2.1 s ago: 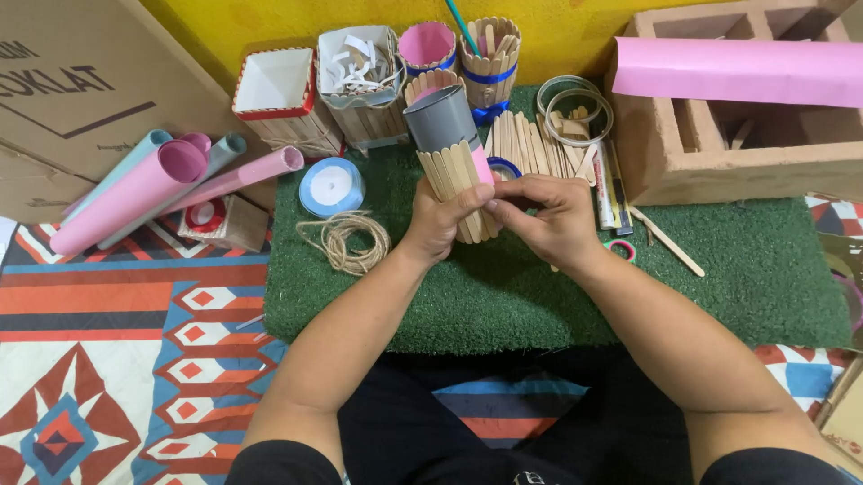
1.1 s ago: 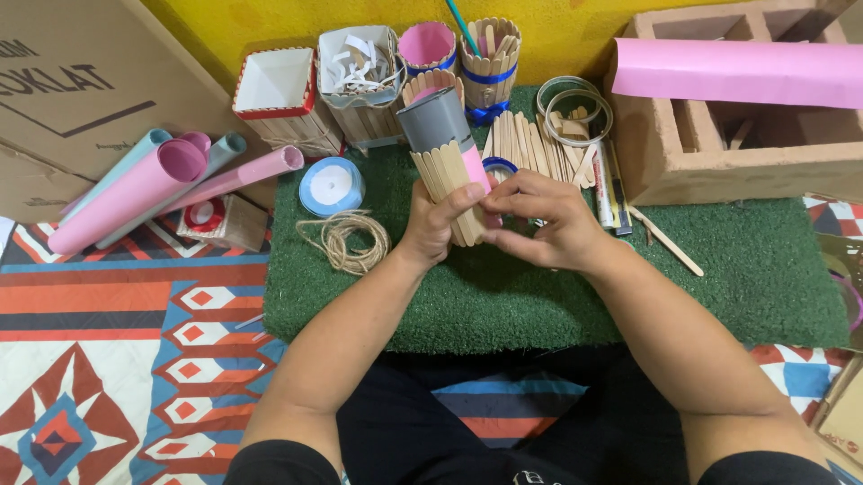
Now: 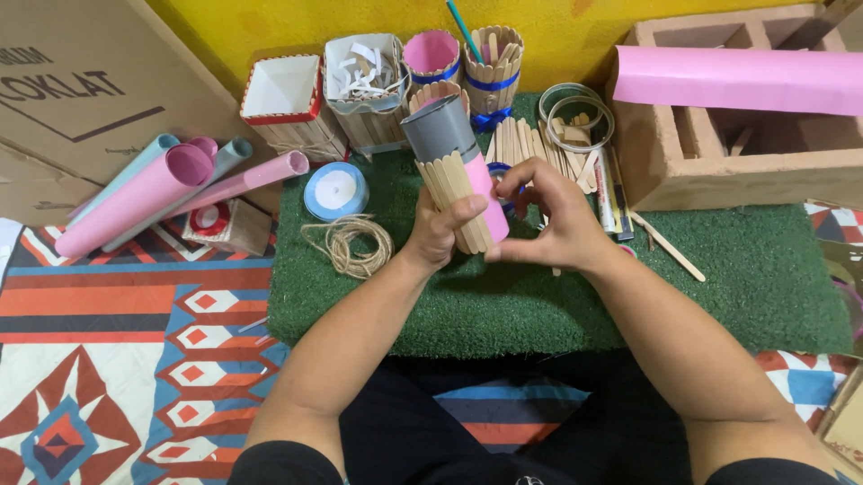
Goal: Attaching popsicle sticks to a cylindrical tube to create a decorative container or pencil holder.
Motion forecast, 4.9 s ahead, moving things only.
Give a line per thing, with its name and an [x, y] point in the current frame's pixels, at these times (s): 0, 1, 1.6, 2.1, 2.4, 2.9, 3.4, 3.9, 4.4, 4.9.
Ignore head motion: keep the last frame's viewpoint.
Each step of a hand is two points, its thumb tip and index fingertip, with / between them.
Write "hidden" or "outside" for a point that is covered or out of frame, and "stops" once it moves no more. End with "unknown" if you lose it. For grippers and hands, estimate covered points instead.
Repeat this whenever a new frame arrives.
grey tube wrapped in pink paper and popsicle sticks: [454, 172] [486, 176] [444, 166] [445, 164] [454, 163] [459, 164] stops
wooden popsicle stick: [473, 197] [492, 210] [448, 204] [448, 200] [462, 195] [470, 195] hidden hidden hidden hidden
wooden popsicle stick: hidden hidden hidden hidden hidden [551, 153] [493, 195] [493, 196] [486, 195] [481, 194]
left hand: [493, 200]/[480, 165] [519, 217]/[499, 187] [478, 205]/[478, 148] [471, 194]/[473, 150] [491, 189]/[480, 163] [502, 188]/[484, 169] [509, 199]/[485, 174] [510, 196]/[484, 173] [504, 191]/[484, 176] [495, 187]/[485, 176]
right hand: [485, 255]/[501, 191] [480, 248]/[500, 220] [559, 195]/[498, 163] [553, 162]/[556, 160] [544, 173]/[547, 163] [551, 158]/[555, 149] [498, 204]/[501, 191] [496, 201]/[499, 192] [500, 207]/[492, 192] [492, 241]/[486, 190]

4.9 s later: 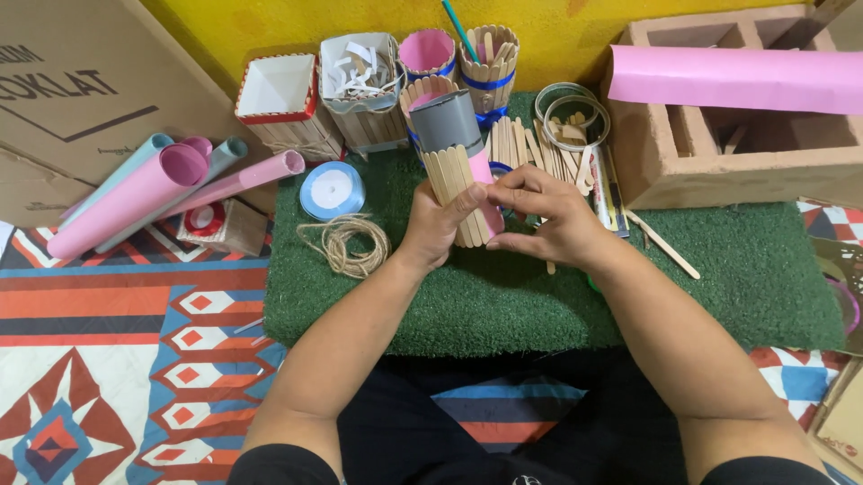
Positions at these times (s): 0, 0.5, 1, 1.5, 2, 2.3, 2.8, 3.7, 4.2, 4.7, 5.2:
wooden popsicle stick: [475, 193] [472, 194] [473, 195] [479, 206] [474, 208] [466, 206] [480, 205] [470, 208] [469, 213] [458, 206] [456, 191]
left hand: [489, 186]/[479, 174] [488, 187]/[475, 175] [493, 193]/[480, 174] [490, 220]/[494, 171] [481, 218]/[483, 177] [498, 192]/[479, 170] [508, 220]/[478, 195] [502, 200]/[481, 179] [483, 224]/[483, 152] [479, 187]/[484, 158] [466, 184]/[463, 152]
right hand: [487, 240]/[480, 188] [485, 242]/[480, 193] [487, 250]/[496, 182] [472, 246]/[495, 149] [471, 248]/[480, 156] [479, 228]/[501, 151] [488, 206]/[489, 203] [498, 203]/[508, 155] [471, 245]/[480, 188] [495, 223]/[489, 173] [542, 165]/[551, 162]

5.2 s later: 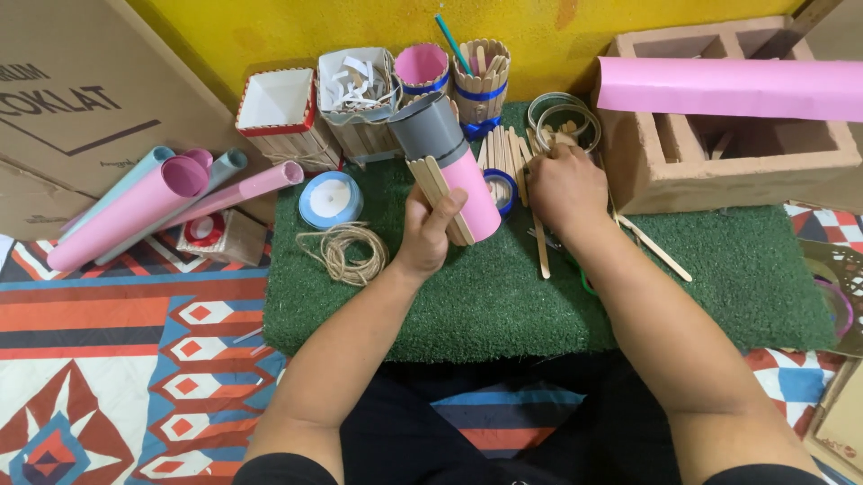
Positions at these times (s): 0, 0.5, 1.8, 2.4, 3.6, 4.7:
grey tube wrapped in pink paper and popsicle sticks: [445, 168] [452, 167] [456, 170] [456, 170] [456, 171] [460, 184]
wooden popsicle stick: hidden [541, 143] [481, 195] [479, 194] [479, 196] [468, 214]
left hand: [460, 193]/[457, 162] [472, 188]/[466, 164] [480, 196]/[464, 166] [481, 196]/[463, 169] [487, 196]/[468, 175] [485, 195]/[477, 189]
right hand: [535, 175]/[544, 172] [550, 165]/[559, 165] [485, 205]/[483, 199] [488, 205]/[484, 199] [486, 209]/[483, 201] [470, 226]/[496, 191]

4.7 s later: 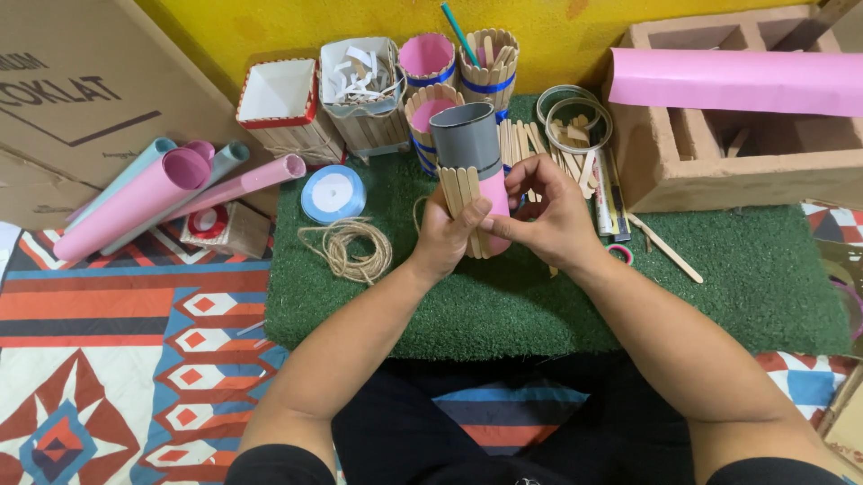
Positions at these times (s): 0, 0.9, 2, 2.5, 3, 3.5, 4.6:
left hand: [499, 191]/[489, 184] [495, 201]/[471, 182] [464, 190]/[470, 193] [468, 188]/[472, 194] [505, 199]/[474, 182] [498, 196]/[479, 169] [436, 168]/[482, 193]
right hand: [479, 221]/[507, 186] [488, 213]/[495, 204] [483, 217]/[496, 211] [482, 217]/[492, 213] [499, 219]/[491, 217] [568, 152]/[563, 145] [549, 171]/[564, 173]

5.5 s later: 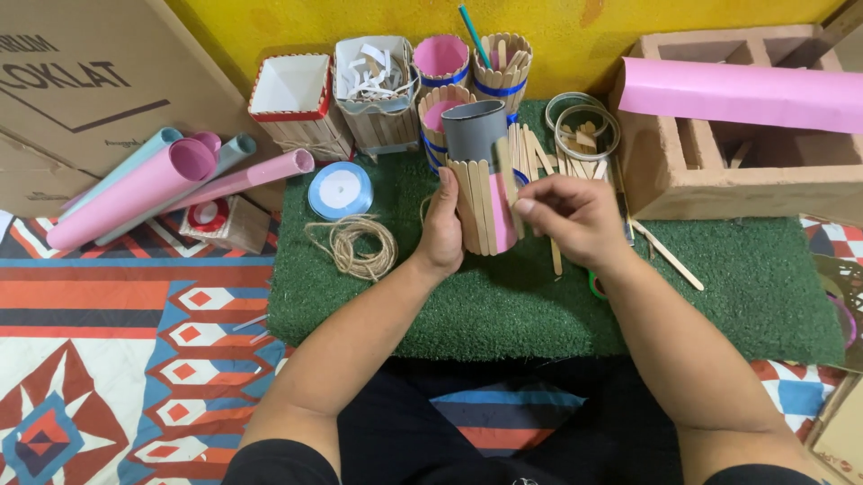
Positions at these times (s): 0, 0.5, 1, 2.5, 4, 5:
grey tube wrapped in pink paper and popsicle sticks: [480, 175] [473, 169] [476, 169] [469, 167] [466, 170] [461, 171]
wooden popsicle stick: hidden hidden hidden [512, 184] [489, 198] [484, 203]
left hand: [435, 159]/[488, 185] [438, 170]/[481, 161] [435, 168]/[477, 161] [421, 165]/[471, 167] [432, 175]/[464, 154] [503, 192]/[476, 169]
right hand: [521, 206]/[518, 201] [502, 220]/[504, 212] [517, 202]/[520, 202] [518, 204]/[516, 201] [496, 221]/[500, 212] [494, 224]/[496, 214]

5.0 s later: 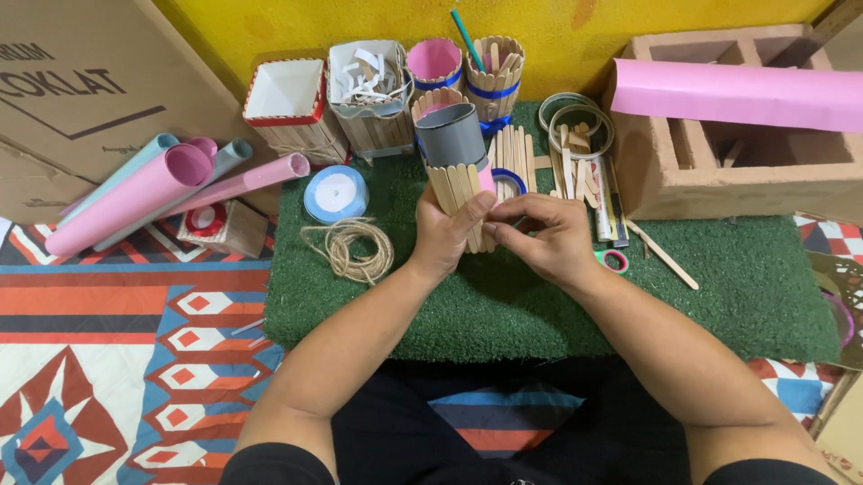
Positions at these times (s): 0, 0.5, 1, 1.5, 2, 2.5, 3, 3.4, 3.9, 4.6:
grey tube wrapped in pink paper and popsicle sticks: [458, 175] [461, 175] [459, 178] [459, 178] [464, 181] [478, 179] [444, 175] [447, 168] [456, 168] [466, 173]
wooden popsicle stick: [481, 206] [482, 206] [478, 204] [477, 205] [477, 212] [486, 219] [448, 217] [452, 204] [460, 198] [475, 205]
wooden popsicle stick: hidden hidden hidden hidden hidden hidden hidden hidden [532, 170] [496, 198]
left hand: [501, 195]/[473, 172] [503, 195]/[477, 173] [494, 190]/[477, 175] [492, 190]/[475, 178] [499, 201]/[482, 178] [501, 217]/[487, 176] [490, 203]/[469, 148] [475, 189]/[480, 168] [485, 184]/[477, 172] [500, 199]/[481, 180]
right hand: [492, 227]/[493, 217] [489, 222]/[493, 211] [485, 250]/[491, 206] [482, 249]/[489, 207] [477, 260]/[497, 171] [476, 264]/[488, 223] [533, 226]/[499, 177] [529, 177]/[534, 175] [542, 187]/[542, 176] [501, 218]/[503, 206]

